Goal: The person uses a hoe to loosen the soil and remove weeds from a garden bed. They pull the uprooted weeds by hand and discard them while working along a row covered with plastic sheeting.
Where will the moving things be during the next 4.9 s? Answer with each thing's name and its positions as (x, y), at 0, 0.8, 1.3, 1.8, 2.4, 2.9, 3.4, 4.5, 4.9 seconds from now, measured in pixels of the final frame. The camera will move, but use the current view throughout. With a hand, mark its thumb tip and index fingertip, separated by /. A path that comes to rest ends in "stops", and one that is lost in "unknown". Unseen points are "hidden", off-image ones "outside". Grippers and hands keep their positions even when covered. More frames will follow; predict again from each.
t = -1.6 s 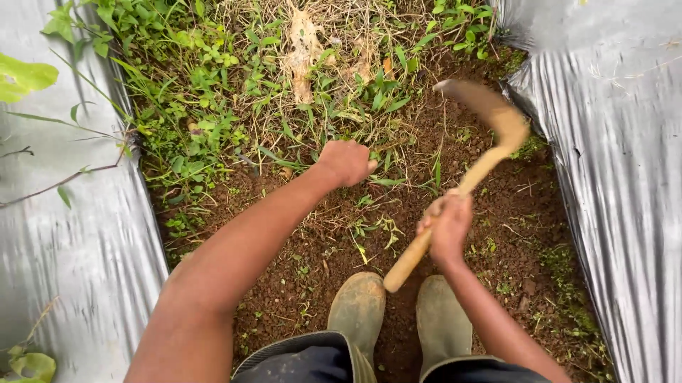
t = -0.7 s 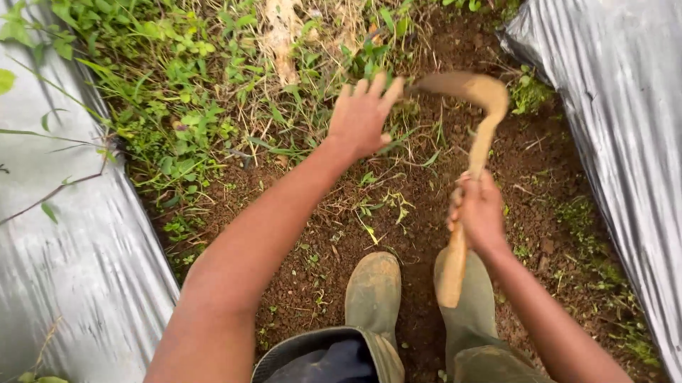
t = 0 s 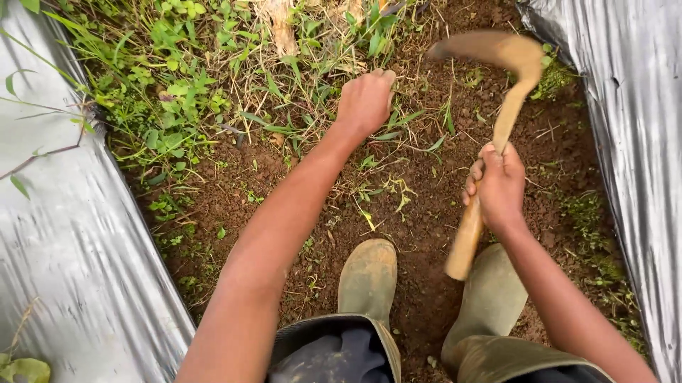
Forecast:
curved sickle hoe with wooden handle: (503, 130) (474, 158) (478, 173) (462, 171) (452, 145) (444, 172) (443, 179) (488, 142) (573, 98)
clump of grassy weeds: (403, 106) (402, 114) (397, 114) (392, 124) (394, 117) (404, 131) (402, 132) (379, 135) (353, 144)
left hand: (368, 91)/(384, 96) (394, 121)/(400, 124) (385, 122)/(391, 118) (389, 135)/(380, 130) (387, 129)/(382, 120) (406, 149)/(430, 113) (398, 147)/(413, 110) (361, 128)/(368, 125) (324, 143)/(330, 147)
right hand: (486, 149)/(480, 158) (462, 178)/(453, 179) (466, 195)/(457, 197) (452, 188)/(443, 189) (445, 161)/(436, 162) (436, 186)/(429, 184) (436, 196)/(428, 195) (487, 160)/(488, 173) (561, 129)/(559, 143)

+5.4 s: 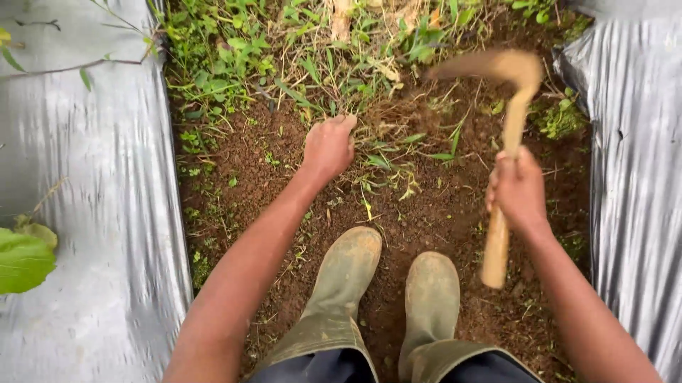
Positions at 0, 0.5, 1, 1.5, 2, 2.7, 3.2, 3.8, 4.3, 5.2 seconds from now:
curved sickle hoe with wooden handle: (513, 138) (503, 123) (447, 166) (457, 176) (577, 167) outside (645, 237) (583, 174) (538, 113) (407, 199)
clump of grassy weeds: (375, 138) (370, 146) (371, 165) (384, 173) (379, 178) (379, 178) (379, 178) (379, 178) (379, 178) (385, 176)
left hand: (344, 138)/(350, 139) (344, 145)/(350, 146) (347, 171)/(351, 165) (383, 172)/(408, 140) (391, 146)/(392, 126) (476, 101)/(459, 97) (438, 99)/(445, 114) (372, 105)/(366, 121) (353, 113)/(344, 114) (386, 157)/(392, 135)
right hand: (507, 158)/(495, 160) (490, 140)/(482, 140) (449, 182)/(444, 188) (459, 194)/(451, 193) (557, 182)/(550, 192) (669, 297)/(660, 274) (614, 256)/(601, 267) (567, 194)/(554, 189) (528, 130)/(512, 140) (406, 215)/(402, 209)

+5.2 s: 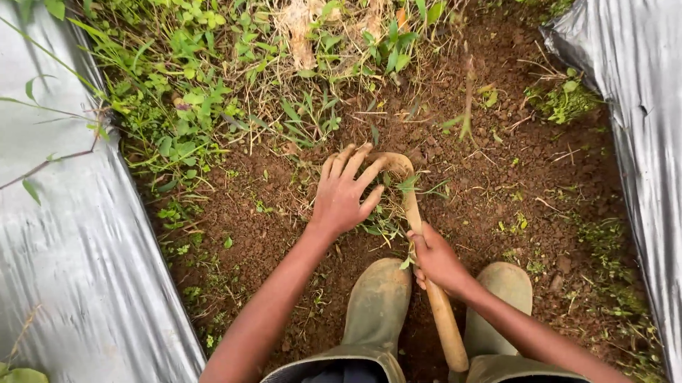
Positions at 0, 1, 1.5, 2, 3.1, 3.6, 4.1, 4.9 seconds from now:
curved sickle hoe with wooden handle: (413, 218) (514, 177) (535, 186) (536, 188) (535, 185) (536, 186) (534, 188) (547, 187)
clump of grassy weeds: (386, 204) (369, 220) (333, 216) (334, 211) (322, 203) (342, 211) stops
left hand: (383, 186)/(384, 160) (381, 233)/(421, 194) (333, 192)/(317, 171) (367, 138)/(339, 124) (325, 158)/(309, 173) (356, 128)/(356, 113) (345, 125)/(347, 135) (373, 148)/(363, 145)
right hand: (418, 236)/(411, 229) (499, 193)/(500, 203) (520, 204)/(520, 211) (521, 212)/(518, 216) (517, 211)/(519, 220) (522, 214)/(519, 216) (523, 218)/(516, 218) (532, 216)/(528, 218)

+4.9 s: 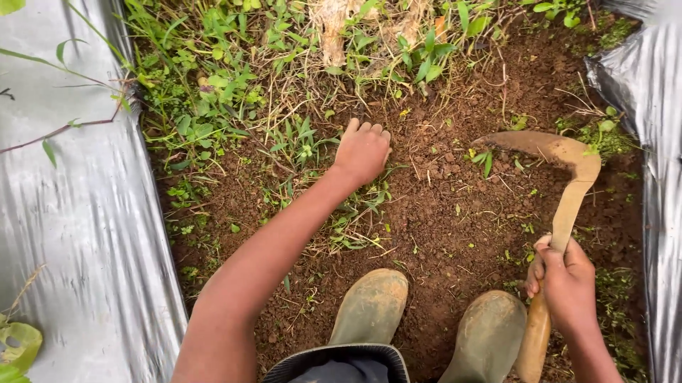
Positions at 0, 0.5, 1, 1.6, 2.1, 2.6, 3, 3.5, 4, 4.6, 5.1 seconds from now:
curved sickle hoe with wooden handle: (564, 221) (636, 236) outside outside outside outside (641, 65) (577, 108) (576, 96) (550, 120) (467, 160)
left hand: (390, 153)/(381, 148) (401, 123)/(395, 134) (384, 114)/(385, 129) (485, 72)/(479, 69) (435, 74)/(432, 91) (465, 2)/(478, 17) (433, 7)/(430, 11) (428, 44)/(430, 50) (368, 136)/(367, 134) (343, 172)/(340, 176) (425, 106)/(411, 81)
right hand: (543, 248)/(538, 249) (595, 257)/(592, 261) (644, 261)/(637, 267) outside outside outside (567, 104)/(566, 87) (542, 139)/(531, 131) (544, 127)/(543, 132) (528, 145)/(527, 154) (449, 176)/(441, 172)

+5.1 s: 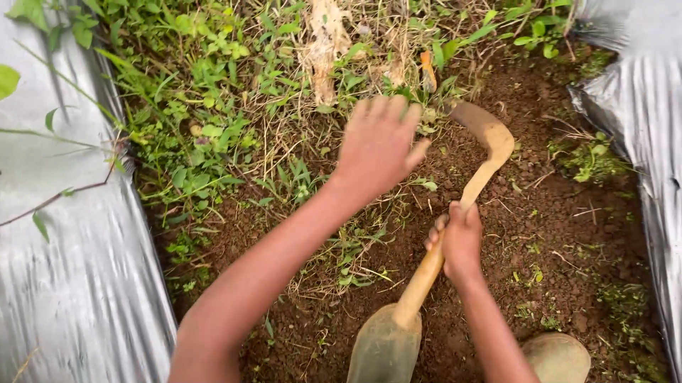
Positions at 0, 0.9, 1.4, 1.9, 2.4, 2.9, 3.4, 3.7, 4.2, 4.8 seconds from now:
curved sickle hoe with wooden handle: (473, 189) (499, 181) (590, 196) (456, 224) (450, 223) (571, 223) (579, 218) (586, 231) (590, 249) (592, 252)
left hand: (429, 143)/(411, 119) (434, 119)/(423, 121) (409, 122)/(397, 129) (424, 148)/(414, 144) (376, 148)/(381, 156) (388, 189)/(382, 201) (424, 168)/(403, 136) (463, 111)/(433, 76) (447, 94)/(439, 109) (440, 128)/(433, 144)
right hand: (457, 206)/(447, 202) (481, 202)/(475, 197) (546, 213)/(544, 205) (438, 250)/(431, 250) (439, 246)/(434, 252) (538, 238)/(536, 243) (546, 232)/(543, 236) (552, 244)/(548, 250) (559, 263)/(555, 266) (560, 269)/(557, 269)

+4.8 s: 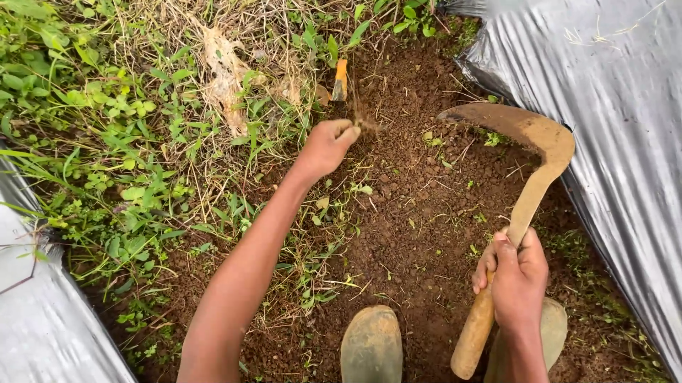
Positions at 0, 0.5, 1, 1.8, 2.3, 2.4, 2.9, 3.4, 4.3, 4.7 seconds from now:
curved sickle hoe with wooden handle: (523, 215) (493, 193) (430, 226) (464, 202) (495, 204) (506, 207) (491, 212) (494, 193) (441, 217) (509, 144)
left hand: (355, 131)/(351, 148) (355, 151)/(350, 169) (339, 192)/(333, 211) (321, 237)/(330, 233) (385, 159)/(358, 142) (390, 143)/(362, 126) (365, 130)/(371, 140) (362, 120)/(363, 134) (361, 123)/(360, 139) (338, 208)/(328, 220)
right hand: (500, 239)/(496, 240) (475, 214)/(465, 213) (426, 252)/(415, 255) (451, 224)/(440, 223) (475, 218)/(472, 230) (482, 222)/(483, 237) (467, 236)/(466, 245) (463, 213)/(455, 217) (431, 241)/(424, 247) (494, 169)/(483, 187)

